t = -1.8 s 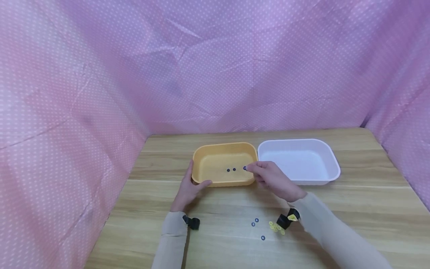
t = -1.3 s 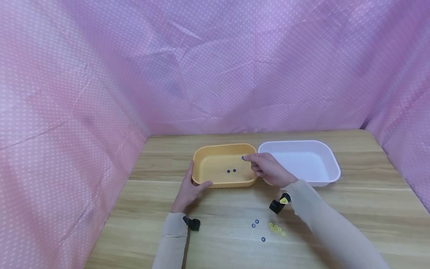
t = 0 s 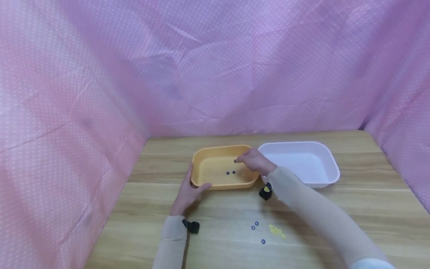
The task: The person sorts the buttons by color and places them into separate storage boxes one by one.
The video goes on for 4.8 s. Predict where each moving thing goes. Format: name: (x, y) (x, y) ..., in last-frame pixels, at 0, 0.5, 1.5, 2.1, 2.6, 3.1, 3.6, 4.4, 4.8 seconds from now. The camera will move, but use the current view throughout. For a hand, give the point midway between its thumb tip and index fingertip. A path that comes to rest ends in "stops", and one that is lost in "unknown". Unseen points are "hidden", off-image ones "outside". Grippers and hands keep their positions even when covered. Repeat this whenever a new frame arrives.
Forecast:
dark blue button: (235, 161) (230, 165) (231, 172) stops
right hand: (236, 163) (233, 169) (233, 172) (232, 172) (236, 160) (246, 193) (257, 225) stops

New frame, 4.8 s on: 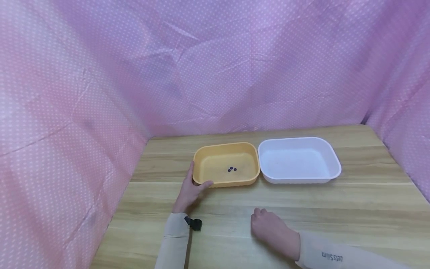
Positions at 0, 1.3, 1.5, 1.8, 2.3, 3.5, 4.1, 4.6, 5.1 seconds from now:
dark blue button: hidden (249, 210) (246, 198) (244, 183) (239, 168) (226, 154) (227, 159) (229, 163) (232, 164)
right hand: (260, 224) (250, 212) (247, 201) (247, 188) (243, 173) (228, 158) (230, 163) (233, 166) (235, 166)

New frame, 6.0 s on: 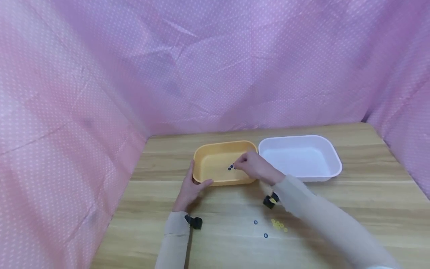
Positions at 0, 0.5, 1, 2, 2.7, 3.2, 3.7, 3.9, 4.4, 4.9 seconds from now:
dark blue button: (255, 222) (255, 222) (255, 222) hidden hidden (249, 197) (242, 177) (237, 170) (233, 165) (228, 163)
right hand: (235, 170) (252, 221) (256, 223) (261, 223) (257, 223) (250, 199) (241, 179) (237, 173) (234, 166) (229, 165)

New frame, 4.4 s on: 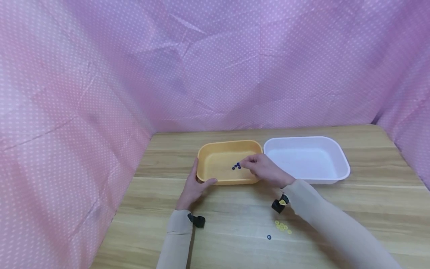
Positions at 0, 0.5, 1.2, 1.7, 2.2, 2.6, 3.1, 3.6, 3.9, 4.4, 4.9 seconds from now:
right hand: (238, 166) (233, 164) (232, 166) (232, 170) (237, 172) (238, 171) (239, 169) (247, 167) (258, 191) (273, 238) (272, 241)

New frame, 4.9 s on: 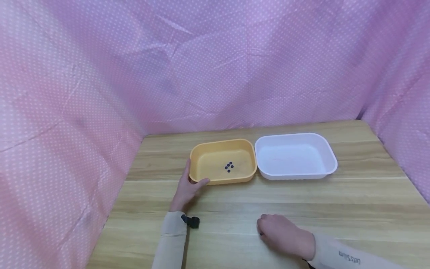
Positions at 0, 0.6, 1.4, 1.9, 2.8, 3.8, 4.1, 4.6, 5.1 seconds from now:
dark blue button: hidden (260, 233) hidden hidden (248, 191) (241, 172) (236, 166) (231, 161) (228, 159)
right hand: (263, 238) (263, 236) (265, 235) (261, 231) (249, 194) (243, 178) (242, 171) (238, 166) (228, 162)

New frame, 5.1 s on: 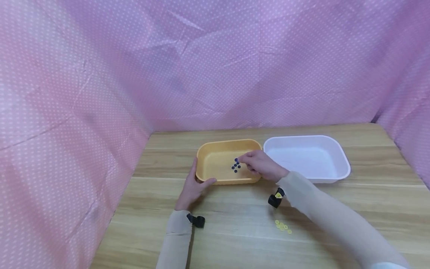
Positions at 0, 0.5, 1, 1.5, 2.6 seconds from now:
dark blue button: (236, 160) (235, 166) (237, 168) (238, 168) (241, 171)
right hand: (237, 162) (239, 169) (241, 169) (241, 169) (260, 172)

